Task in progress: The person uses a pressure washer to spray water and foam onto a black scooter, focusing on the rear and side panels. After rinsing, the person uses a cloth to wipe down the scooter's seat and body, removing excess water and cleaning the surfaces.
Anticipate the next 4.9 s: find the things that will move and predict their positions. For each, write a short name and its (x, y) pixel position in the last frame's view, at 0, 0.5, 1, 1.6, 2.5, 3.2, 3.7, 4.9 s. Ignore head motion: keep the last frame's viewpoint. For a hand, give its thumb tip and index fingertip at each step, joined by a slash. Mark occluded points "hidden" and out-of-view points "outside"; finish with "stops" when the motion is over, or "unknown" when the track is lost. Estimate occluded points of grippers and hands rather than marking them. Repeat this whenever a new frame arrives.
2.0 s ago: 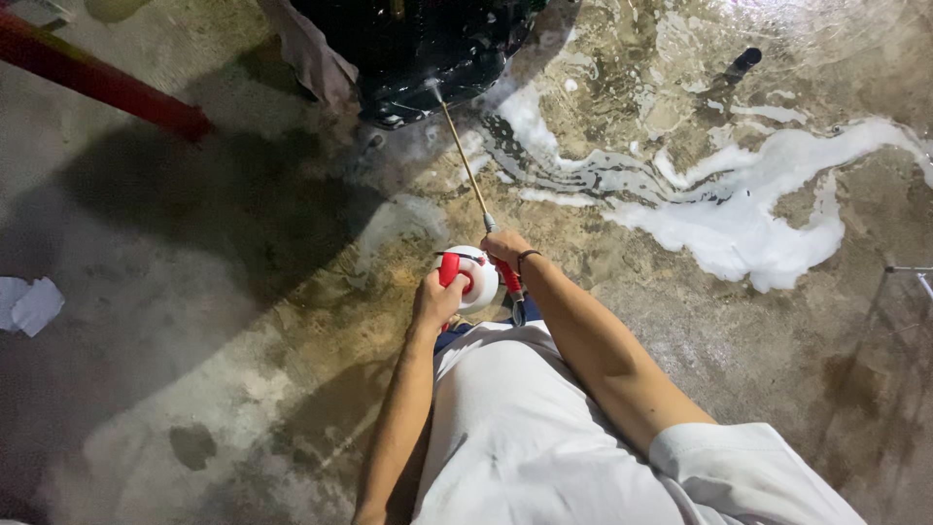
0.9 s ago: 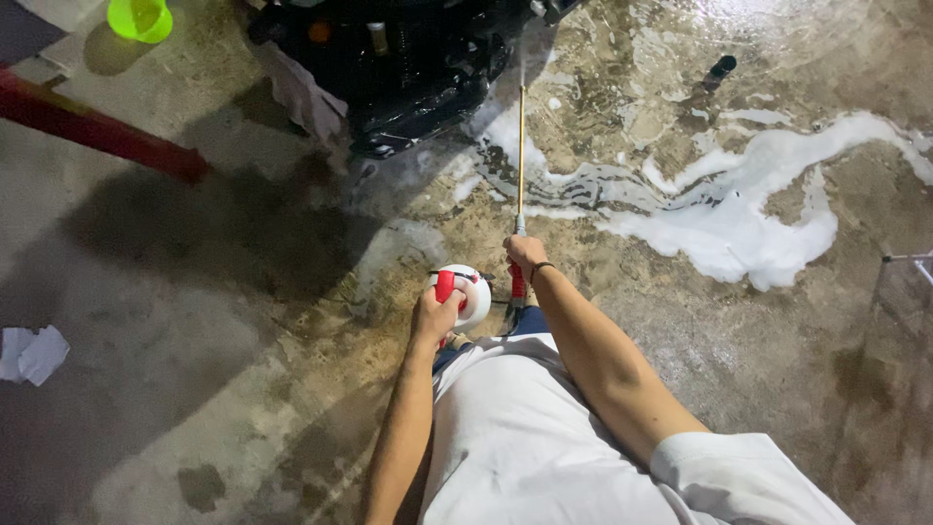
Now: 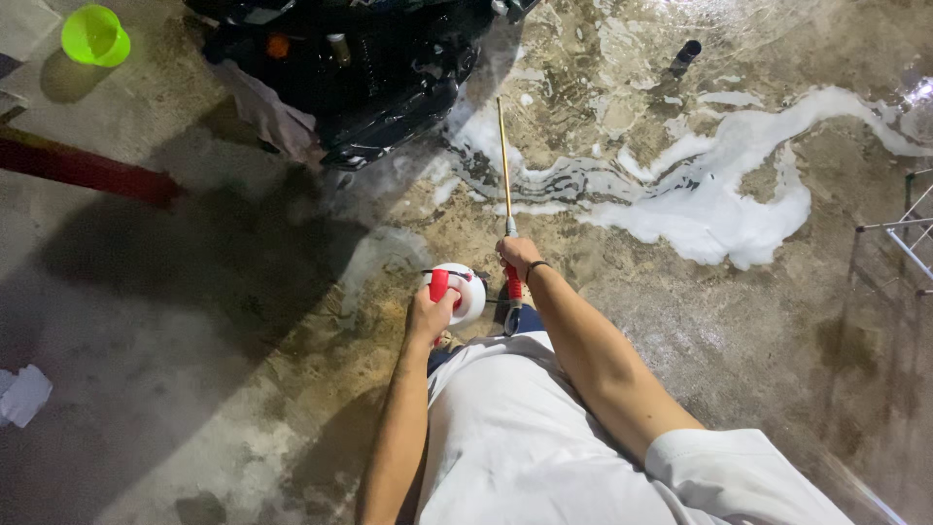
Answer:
brass spray wand with red grip: (509, 207) (505, 209) (492, 163) (480, 144) (494, 154) (492, 168) (497, 161) (533, 154)
right hand: (498, 247)/(501, 252) (496, 249)/(499, 254) (486, 218)/(485, 226) (471, 203)/(473, 212) (481, 207)/(482, 217) (477, 218)/(479, 226) (481, 215)/(483, 221) (520, 202)/(517, 212)

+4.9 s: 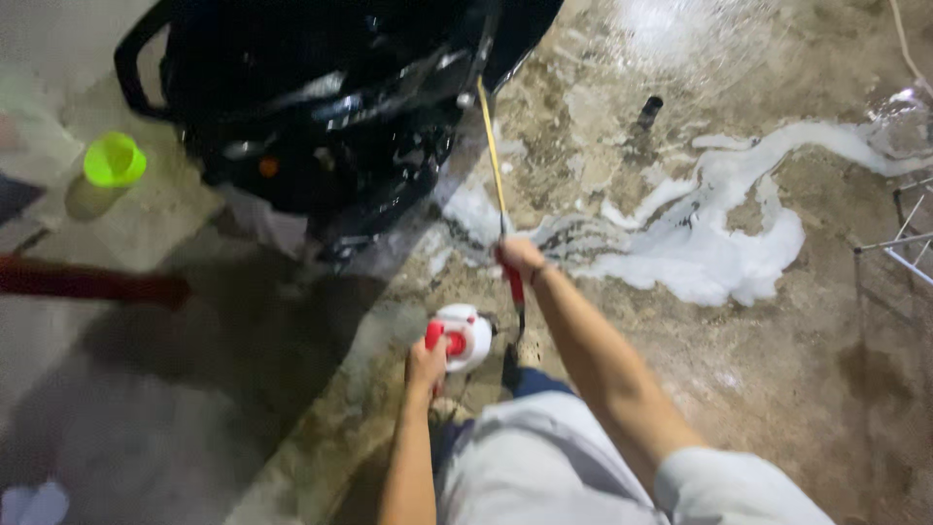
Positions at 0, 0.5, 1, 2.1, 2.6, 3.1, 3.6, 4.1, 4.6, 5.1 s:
white pump sprayer tank with red handle: (459, 337) (471, 316) (470, 320) (465, 274) (470, 286) (494, 230) (519, 142) (546, 133) (543, 130) (531, 136)
brass spray wand with red grip: (501, 201) (499, 272) (512, 308) (510, 279) (506, 177) (512, 103) (532, 41) (538, 42) (527, 40) (530, 65)
left hand: (445, 337)/(445, 345) (480, 338)/(475, 350) (484, 336)/(478, 337) (474, 278)/(469, 282) (457, 276)/(450, 281) (501, 225)/(496, 234) (517, 135)/(507, 148) (537, 119)/(527, 137) (541, 115)/(533, 127) (533, 128)/(524, 143)
right hand: (497, 245)/(497, 255) (501, 311)/(513, 325) (509, 328)/(512, 338) (512, 310)/(513, 320) (509, 229)/(509, 242) (503, 138)/(510, 144) (528, 77)/(535, 84) (535, 72)/(542, 76) (527, 74)/(536, 79) (529, 99)/(535, 103)

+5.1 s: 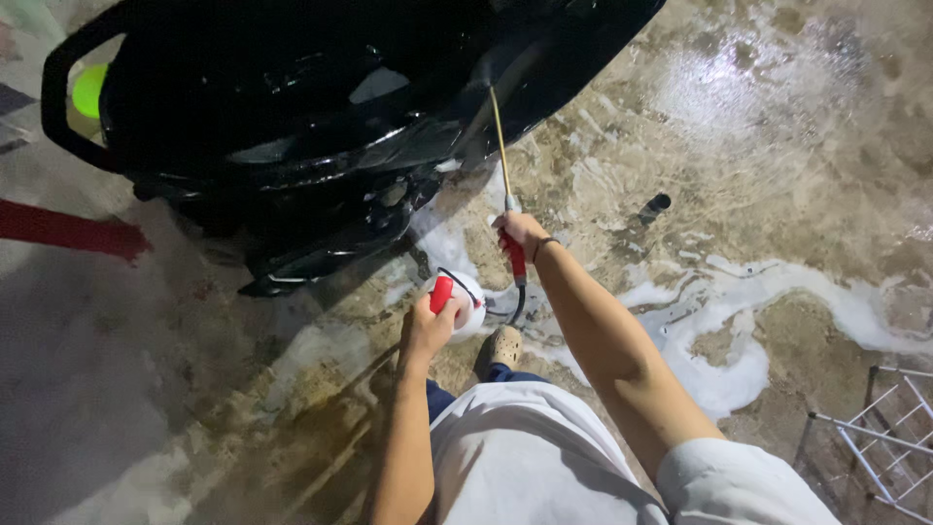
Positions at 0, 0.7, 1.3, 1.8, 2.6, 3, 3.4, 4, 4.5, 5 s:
white pump sprayer tank with red handle: (453, 305) (385, 405) (315, 466) (360, 393) (392, 375) (391, 363) (382, 372) (393, 397) (385, 397) (365, 457)
brass spray wand with red grip: (507, 187) (468, 298) (435, 365) (458, 326) (457, 324) (442, 317) (433, 326) (424, 341) (414, 339) (421, 348)
left hand: (455, 302)/(447, 303) (369, 404)/(363, 401) (312, 457)/(314, 448) (346, 415)/(343, 415) (391, 398)/(386, 408) (397, 390)/(392, 403) (387, 415)/(382, 431) (399, 409)/(397, 420) (378, 408)/(373, 421) (365, 449)/(360, 458)
right hand: (494, 223)/(499, 230) (454, 326)/(456, 332) (423, 384)/(423, 393) (465, 364)/(472, 368) (453, 364)/(456, 375) (430, 367)/(432, 374) (433, 375)/(436, 382) (423, 375)/(424, 382) (416, 382)/(418, 391) (412, 394)/(417, 404)

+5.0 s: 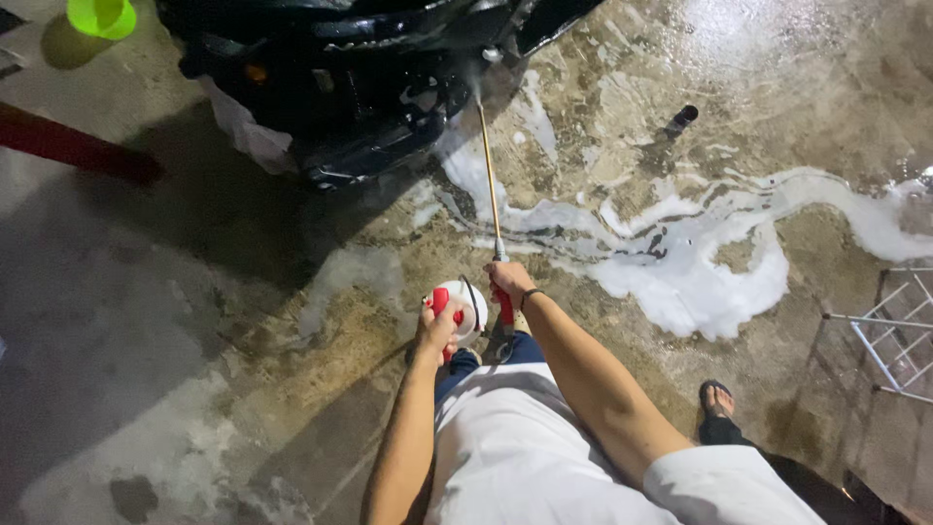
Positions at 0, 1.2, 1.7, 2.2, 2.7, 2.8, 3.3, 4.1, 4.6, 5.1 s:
white pump sprayer tank with red handle: (456, 314) (458, 287) (456, 290) (447, 275) (435, 236) (432, 233) (437, 233) (450, 257) stops
brass spray wand with red grip: (496, 219) (491, 219) (487, 216) (472, 200) (453, 172) (453, 178) (467, 185) (476, 188) (480, 200) (485, 193)
left hand: (456, 305)/(451, 315) (464, 286)/(460, 296) (461, 292)/(457, 305) (454, 285)/(448, 298) (446, 265)/(441, 277) (446, 257)/(441, 269) (453, 251)/(444, 260) (467, 280)/(463, 290) (469, 284)/(465, 293) (467, 290)/(462, 300)
right hand: (486, 268)/(493, 278) (490, 263)/(496, 269) (484, 257)/(491, 263) (469, 235)/(473, 243) (457, 208)/(459, 216) (454, 208)/(458, 213) (467, 216)/(471, 220) (486, 225)/(489, 234) (485, 238)/(489, 245) (489, 235)/(494, 245)

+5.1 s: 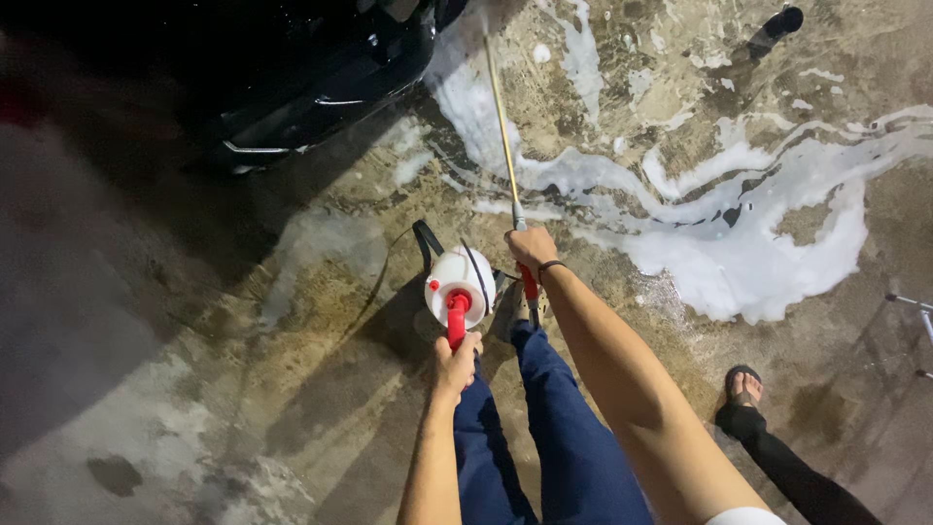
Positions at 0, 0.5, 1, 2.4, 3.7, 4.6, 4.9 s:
white pump sprayer tank with red handle: (459, 289) (457, 299) (455, 301) (464, 306) (366, 341) (297, 350) (329, 325)
brass spray wand with red grip: (512, 172) (501, 189) (496, 170) (499, 188) (410, 252) (394, 285) (377, 295)
left hand: (478, 336)/(469, 345) (476, 342)/(468, 356) (476, 346)/(468, 355) (485, 342)/(479, 354) (388, 371)/(386, 375) (306, 387)/(299, 388) (348, 367)/(342, 357)
right hand: (512, 240)/(516, 252) (509, 251)/(518, 263) (514, 244)/(518, 249) (509, 256)/(516, 265) (427, 318)/(436, 333) (389, 345)/(397, 361) (386, 359)/(393, 365)

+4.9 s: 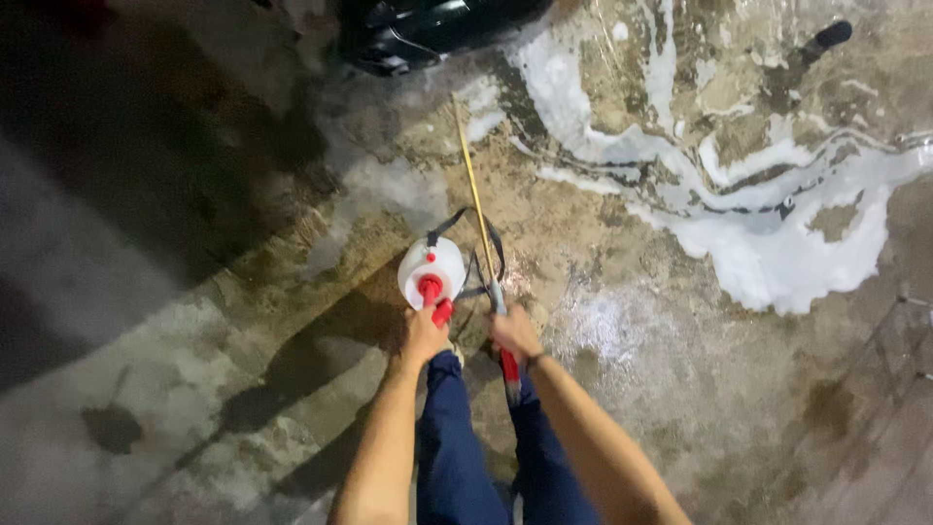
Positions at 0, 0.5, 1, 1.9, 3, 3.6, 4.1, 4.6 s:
white pump sprayer tank with red handle: (433, 274) (419, 297) (414, 280) (396, 361) (409, 348) stops
brass spray wand with red grip: (487, 254) (492, 292) (484, 267) (473, 257) (469, 251) (461, 246) (459, 227) (483, 217)
left hand: (447, 319)/(440, 308) (438, 321)/(431, 321) (416, 297)/(414, 302) (408, 359)/(401, 355) (418, 349)/(415, 343) stops
right hand: (488, 318)/(490, 325) (490, 345)/(492, 354) (475, 333)/(475, 346) (462, 310)/(468, 323) (461, 308)/(465, 321) (457, 303)/(459, 314) (457, 299)/(462, 311) (474, 293)/(473, 305)

